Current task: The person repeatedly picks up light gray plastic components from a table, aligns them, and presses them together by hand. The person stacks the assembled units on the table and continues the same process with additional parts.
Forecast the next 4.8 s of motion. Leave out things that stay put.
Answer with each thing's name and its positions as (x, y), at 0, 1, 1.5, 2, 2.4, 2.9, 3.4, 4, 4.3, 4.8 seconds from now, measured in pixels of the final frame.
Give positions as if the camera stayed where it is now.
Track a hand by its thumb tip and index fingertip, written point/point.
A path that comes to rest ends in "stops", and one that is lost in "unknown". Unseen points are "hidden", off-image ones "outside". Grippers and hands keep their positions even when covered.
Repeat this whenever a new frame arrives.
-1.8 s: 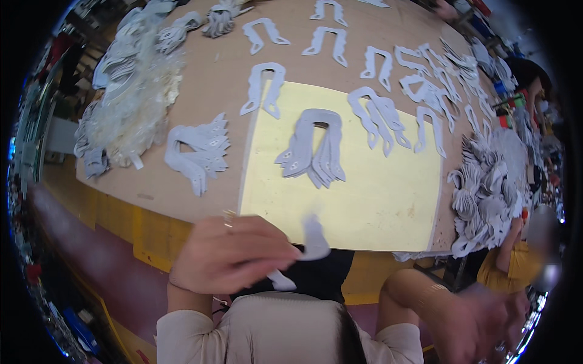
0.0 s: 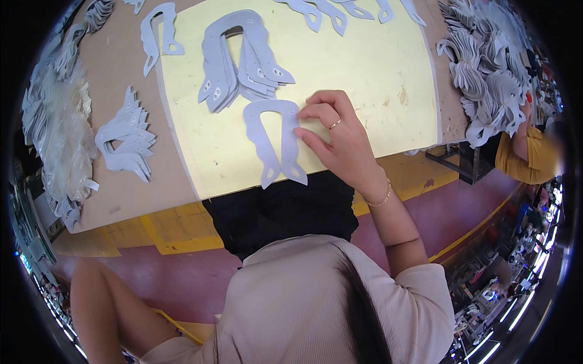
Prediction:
light gray U-shaped piece: (288, 136) (288, 136) (288, 136) (288, 136) (288, 136) (288, 136) (288, 136) (288, 136) (292, 138) (274, 134)
right hand: (301, 137)/(302, 120) (302, 166)/(306, 164) (301, 165)/(307, 167) (304, 166)/(306, 165) (304, 164)/(308, 163) (302, 162)/(307, 164) (302, 159)/(307, 162) (298, 132)/(309, 110) (298, 123)/(310, 119) (289, 181)/(286, 161)

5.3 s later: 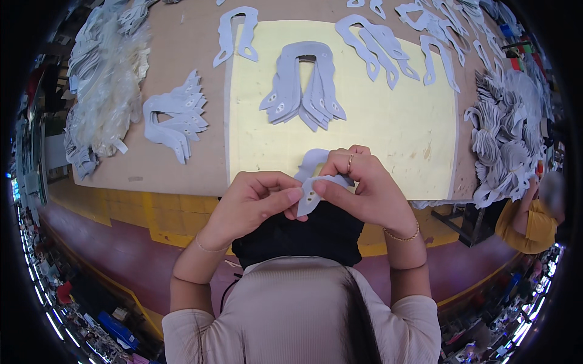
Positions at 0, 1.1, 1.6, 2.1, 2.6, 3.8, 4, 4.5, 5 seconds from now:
light gray U-shaped piece: (316, 180) (319, 188) (321, 185) (318, 182) (318, 186) (325, 190) stops
left hand: (297, 190)/(306, 193) (301, 198)/(309, 202) (306, 197)/(311, 195) (307, 195)/(309, 198) (312, 199)/(310, 203) (318, 186)/(309, 194) (317, 189)/(308, 194) (320, 199)/(309, 198) (320, 191)/(306, 193)
right hand: (316, 191)/(326, 188) (318, 200)/(332, 194) (320, 195)/(330, 187) (325, 186)/(327, 183) (329, 192)/(334, 188) (335, 187)/(328, 186) (334, 190)/(328, 187) (334, 196)/(330, 189) (334, 195)/(326, 187)

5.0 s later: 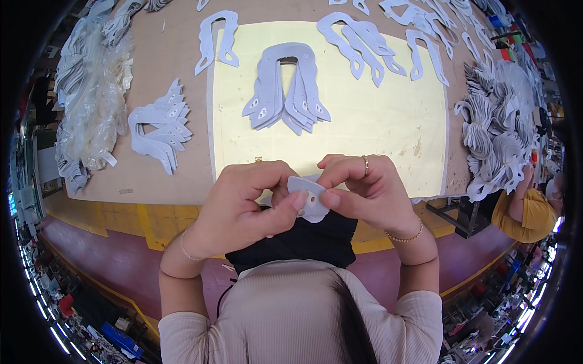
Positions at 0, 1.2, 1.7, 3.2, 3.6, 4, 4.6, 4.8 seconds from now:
light gray U-shaped piece: (311, 197) (318, 221) (320, 223) (315, 149) (304, 142) (341, 138) (335, 141) (334, 140)
left hand: (304, 198)/(291, 200) (304, 230)/(296, 222) (305, 229)/(298, 224) (284, 184)/(302, 168) (286, 197)/(297, 175) (299, 199)/(305, 184) (303, 185)/(293, 196) (307, 191)/(295, 194)
right hand: (320, 201)/(312, 193) (327, 220)/(327, 218) (328, 222)/(326, 219) (302, 217)/(296, 182) (291, 194)/(274, 150) (323, 180)/(310, 164) (318, 194)/(324, 186) (320, 200)/(325, 191)

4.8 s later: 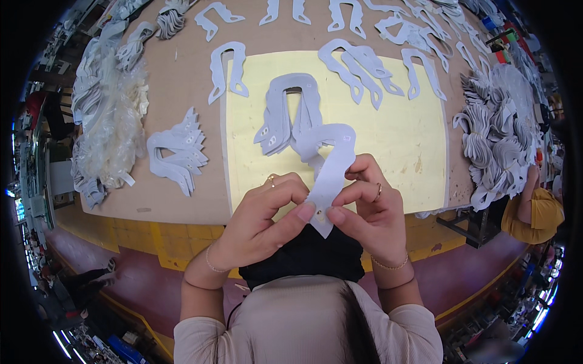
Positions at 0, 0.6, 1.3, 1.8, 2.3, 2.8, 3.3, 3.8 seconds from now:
light gray U-shaped piece: (335, 164) (335, 166) (319, 173) (321, 175) (318, 181) stops
left hand: (312, 209)/(303, 213) (315, 212)/(298, 216) (311, 214)/(294, 215) (313, 217)/(294, 217) (312, 223)/(294, 221) stops
right hand: (324, 217)/(329, 209) (326, 219)/(333, 213) (324, 220)/(326, 215) (325, 223)/(328, 217) (325, 227)/(328, 222) stops

